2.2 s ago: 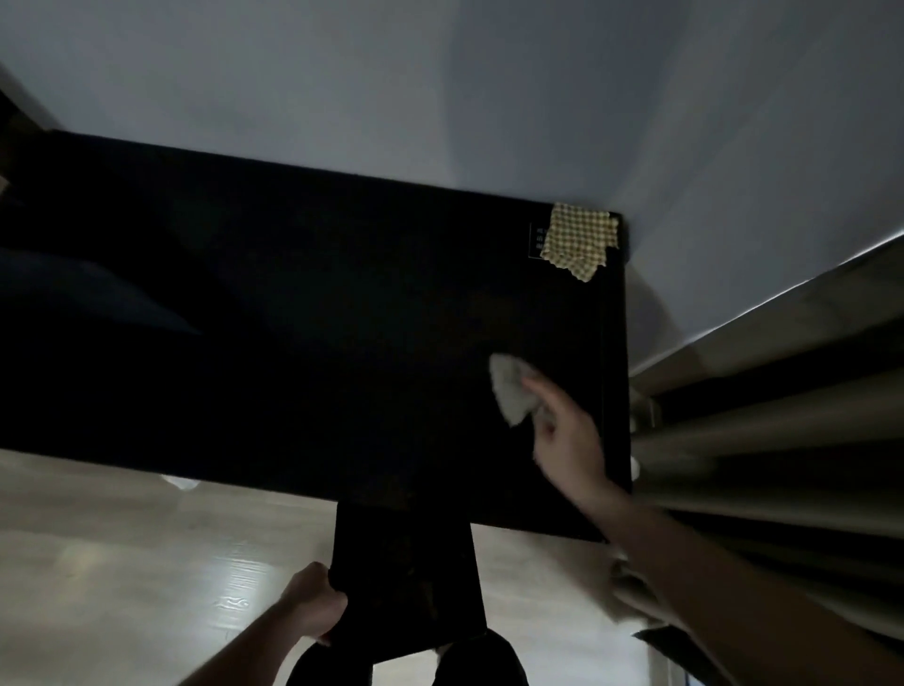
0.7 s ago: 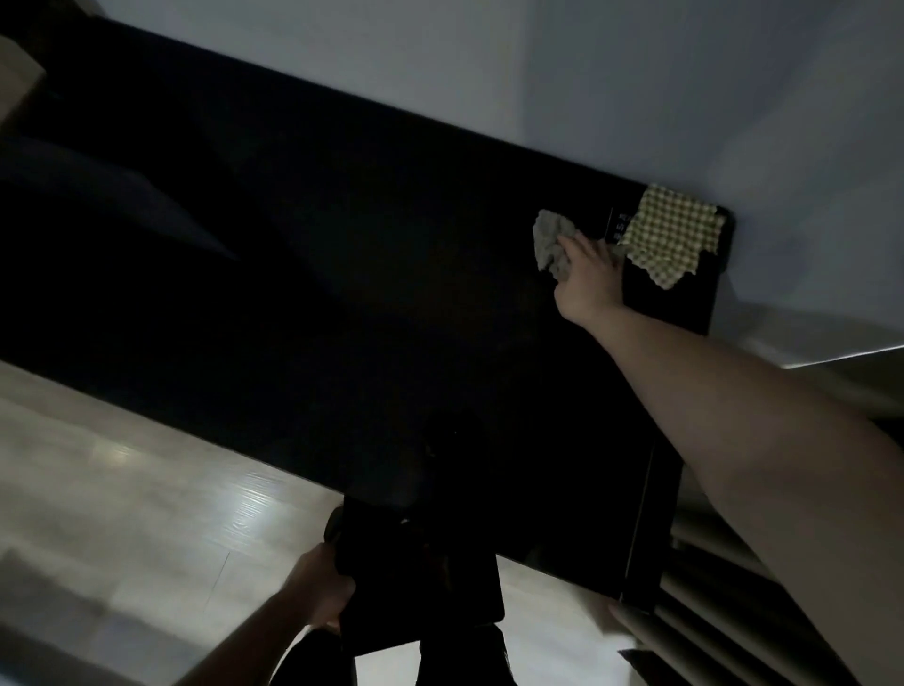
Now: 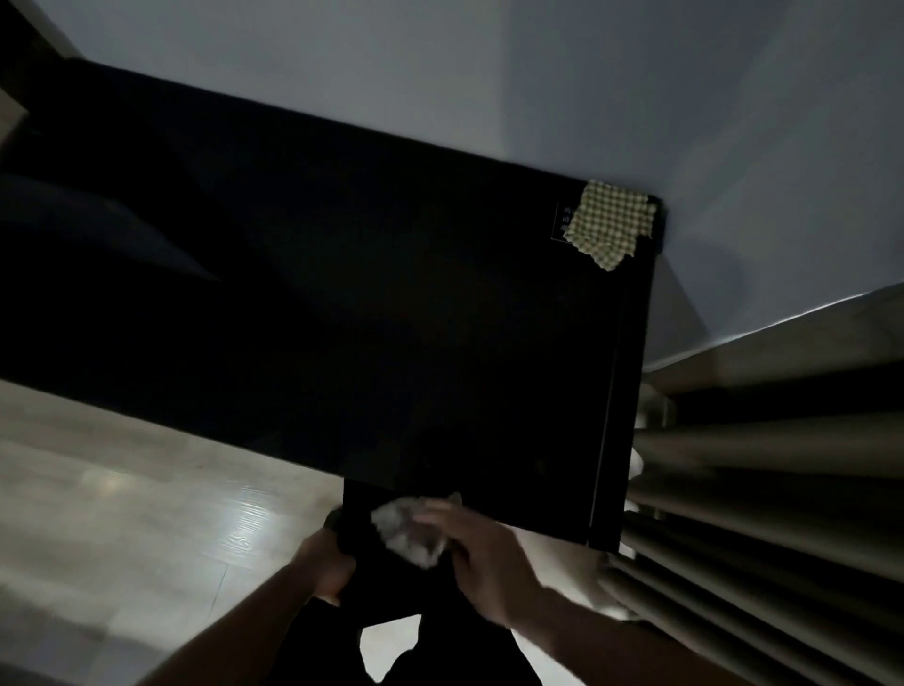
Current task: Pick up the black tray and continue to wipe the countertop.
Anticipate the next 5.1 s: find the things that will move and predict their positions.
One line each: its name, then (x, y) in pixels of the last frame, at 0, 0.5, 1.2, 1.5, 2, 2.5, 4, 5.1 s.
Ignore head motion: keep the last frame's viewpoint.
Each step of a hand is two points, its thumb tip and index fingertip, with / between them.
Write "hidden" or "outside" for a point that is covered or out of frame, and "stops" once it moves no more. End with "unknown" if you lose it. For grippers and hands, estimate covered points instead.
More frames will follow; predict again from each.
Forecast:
black tray: (400, 576) (401, 566) (198, 627) (30, 649) outside outside outside (82, 281)
grey rag: (411, 528) (570, 406) (266, 526) (206, 528) (68, 438) outside outside (16, 171)
left hand: (348, 567)/(347, 558) (334, 583)/(339, 577) (152, 640)/(160, 650) (3, 657)/outside outside outside outside (67, 294)/(63, 291)
right hand: (451, 540)/(414, 511) (590, 454)/(577, 413) (295, 556)/(259, 514) (220, 551)/(205, 510) (89, 458)/(63, 425) outside outside outside/(25, 163)

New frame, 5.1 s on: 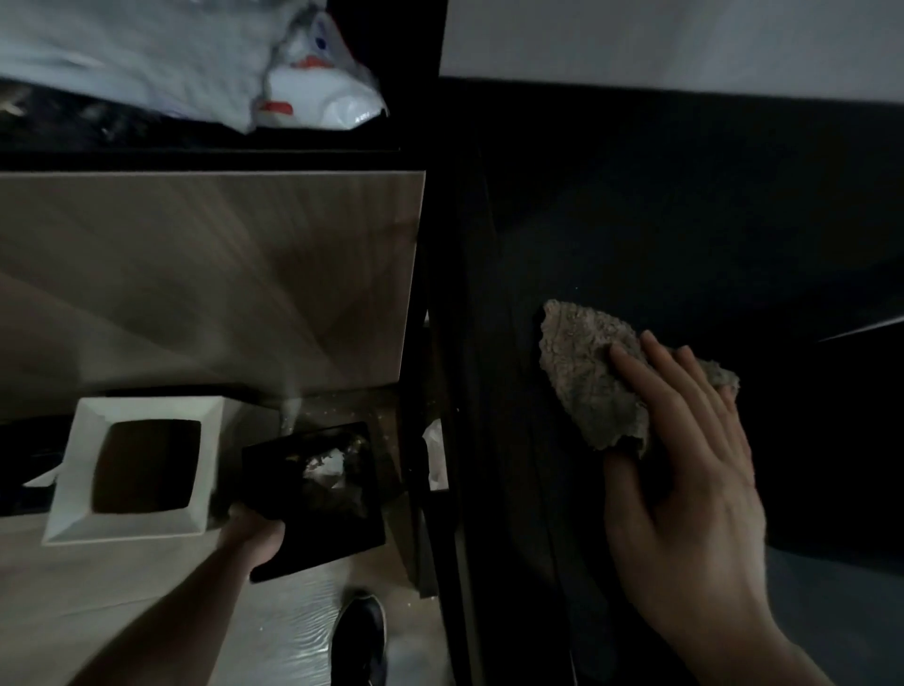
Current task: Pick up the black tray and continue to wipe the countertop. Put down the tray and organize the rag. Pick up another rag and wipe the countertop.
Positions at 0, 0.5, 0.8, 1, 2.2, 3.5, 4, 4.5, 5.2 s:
black tray: (315, 496) (274, 505) stops
grey rag: (605, 376) (609, 387) (616, 466) outside outside outside outside stops
left hand: (269, 525)/(239, 520) (274, 532)/(292, 489) outside/(380, 632) unknown
right hand: (615, 452)/(612, 347) (683, 384)/(729, 320) (727, 492)/(722, 499) unknown

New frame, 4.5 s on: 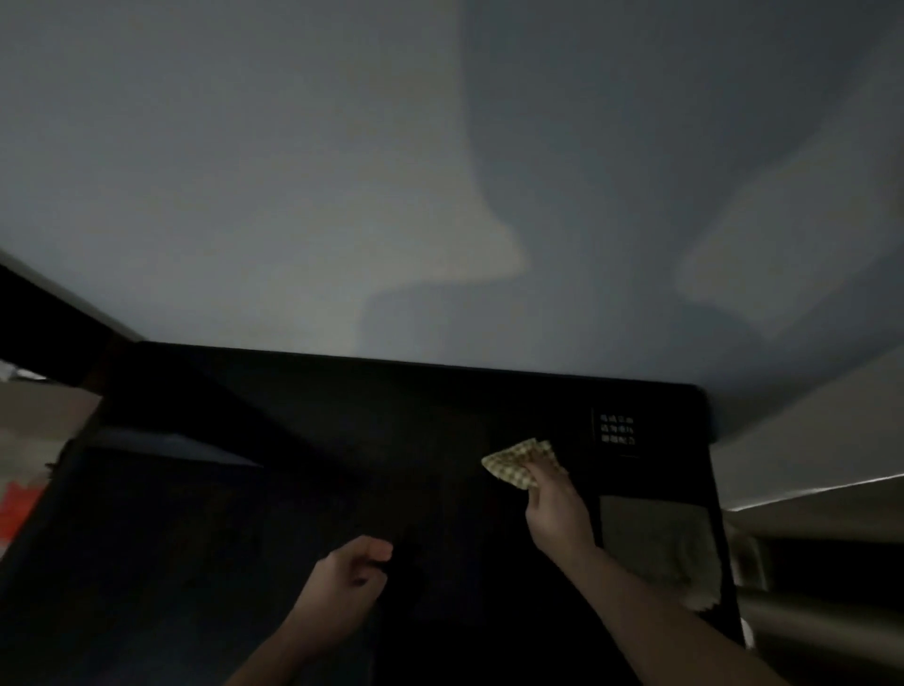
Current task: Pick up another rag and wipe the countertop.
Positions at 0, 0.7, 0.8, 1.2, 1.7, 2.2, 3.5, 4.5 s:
yellow checkered rag: (520, 464) (333, 575) (317, 555) (273, 472) (227, 448) (205, 391) (135, 425) (213, 379)
left hand: (374, 581)/(389, 564) (84, 634)/(101, 602) (62, 632)/(80, 598) (2, 619)/(18, 585) (45, 502)/(48, 484) (52, 482)/(54, 466) (44, 482)/(52, 465) (42, 481)/(52, 466)
right hand: (537, 489)/(526, 461) (321, 596)/(341, 553) (305, 578)/(322, 536) (266, 495)/(279, 463) (190, 469)/(217, 440) (175, 405)/(195, 377) (99, 442)/(112, 417) (182, 395)/(195, 370)

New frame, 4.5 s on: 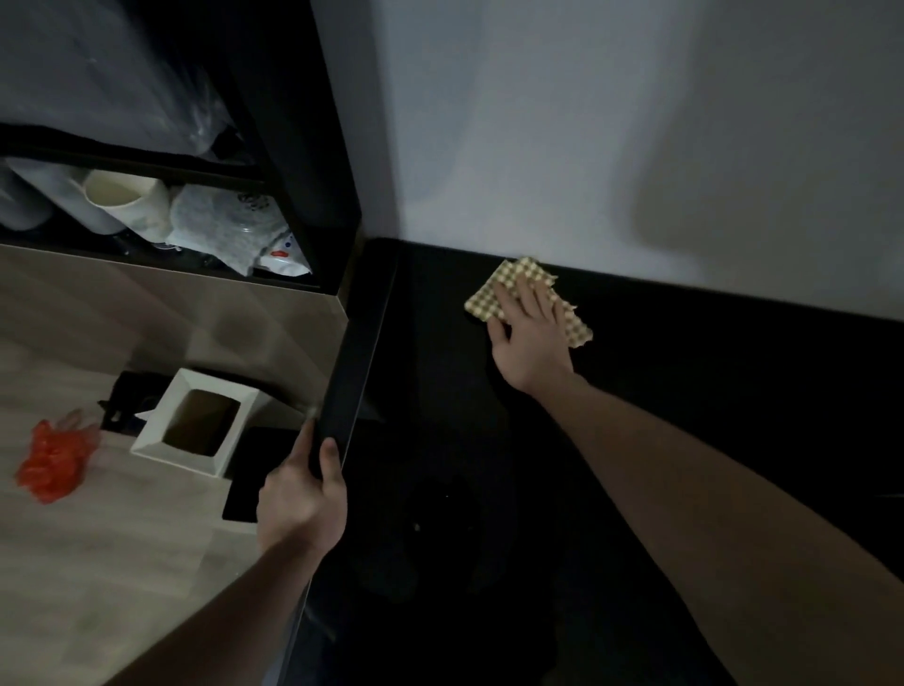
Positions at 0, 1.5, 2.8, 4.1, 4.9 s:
yellow checkered rag: (527, 303) (592, 397) (681, 559) (715, 424) (809, 635)
left hand: (326, 439)/(313, 415) (333, 442)/(328, 425) (333, 448)/(327, 432) (330, 438)/(320, 420) (474, 493)/(432, 445)
right hand: (493, 321)/(497, 288) (551, 418)/(549, 374) (641, 594)/(632, 533) (672, 434)/(696, 392) (811, 682)/(771, 598)

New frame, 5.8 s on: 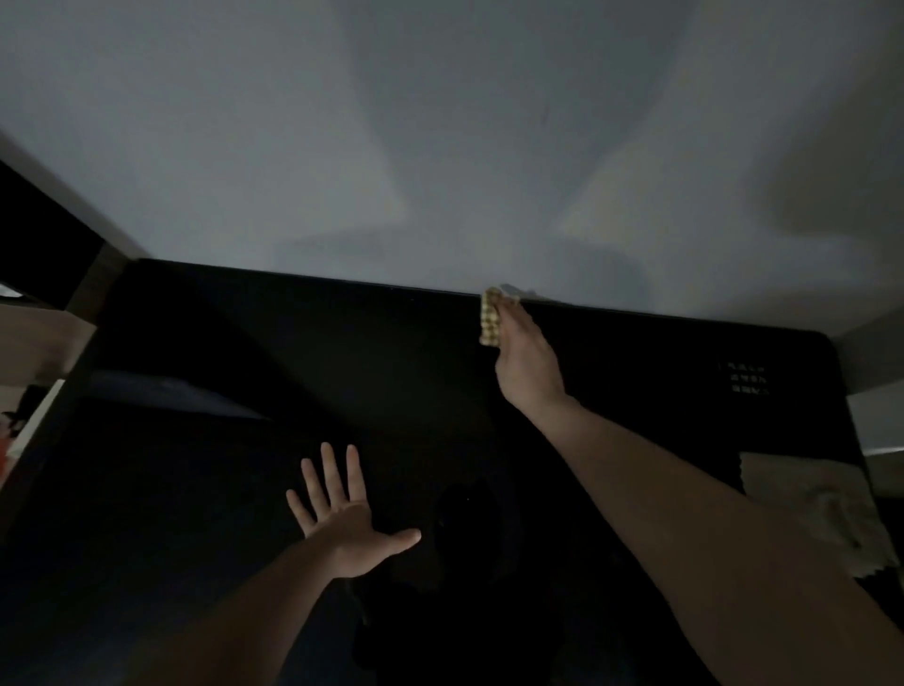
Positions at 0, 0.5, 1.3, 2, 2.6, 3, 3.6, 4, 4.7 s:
yellow checkered rag: (496, 315) (402, 297) (470, 634) (491, 482) (597, 542) (614, 378) (651, 654) (659, 352) (701, 507)
left hand: (423, 531)/(346, 449) (421, 529)/(348, 450) (424, 529)/(344, 449) (424, 533)/(349, 450) (511, 533)/(428, 451) (544, 531)/(433, 457) (551, 530)/(436, 458) (551, 529)/(438, 455) (557, 531)/(439, 458)
right hand: (514, 348)/(499, 298) (414, 320)/(389, 282) (467, 656)/(442, 632) (481, 524)/(469, 476) (628, 559)/(594, 518) (623, 405)/(601, 371) outside/(625, 659) (660, 394)/(657, 336) (723, 532)/(692, 493)

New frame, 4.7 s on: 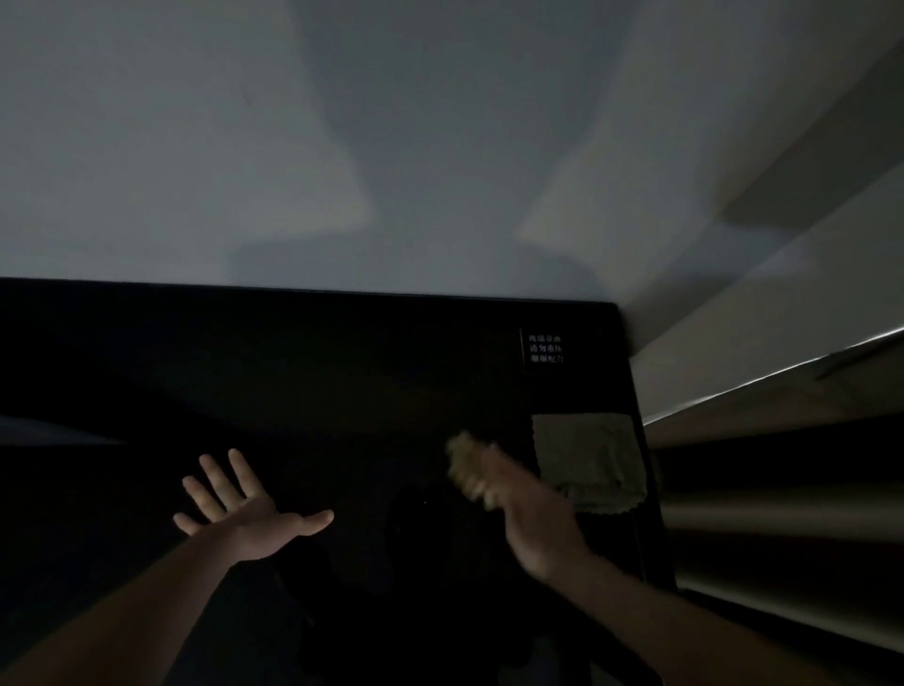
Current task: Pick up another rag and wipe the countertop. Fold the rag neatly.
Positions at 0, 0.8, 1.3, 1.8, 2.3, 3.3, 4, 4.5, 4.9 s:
yellow checkered rag: (475, 468) (448, 480) (452, 484) outside (634, 553) outside outside (641, 484) (604, 390)
left hand: (343, 512)/(235, 457) (344, 509)/(235, 456) (344, 513)/(236, 460) (304, 600)/(234, 491) outside/(249, 557) outside (652, 683)/(645, 630) (604, 485)/(600, 455) (572, 378)/(565, 364)
right hand: (496, 488)/(464, 457) (442, 523)/(419, 461) (471, 529)/(442, 469) outside (614, 603)/(630, 540) outside (698, 673)/(697, 682) (669, 459)/(666, 447) (635, 383)/(626, 369)

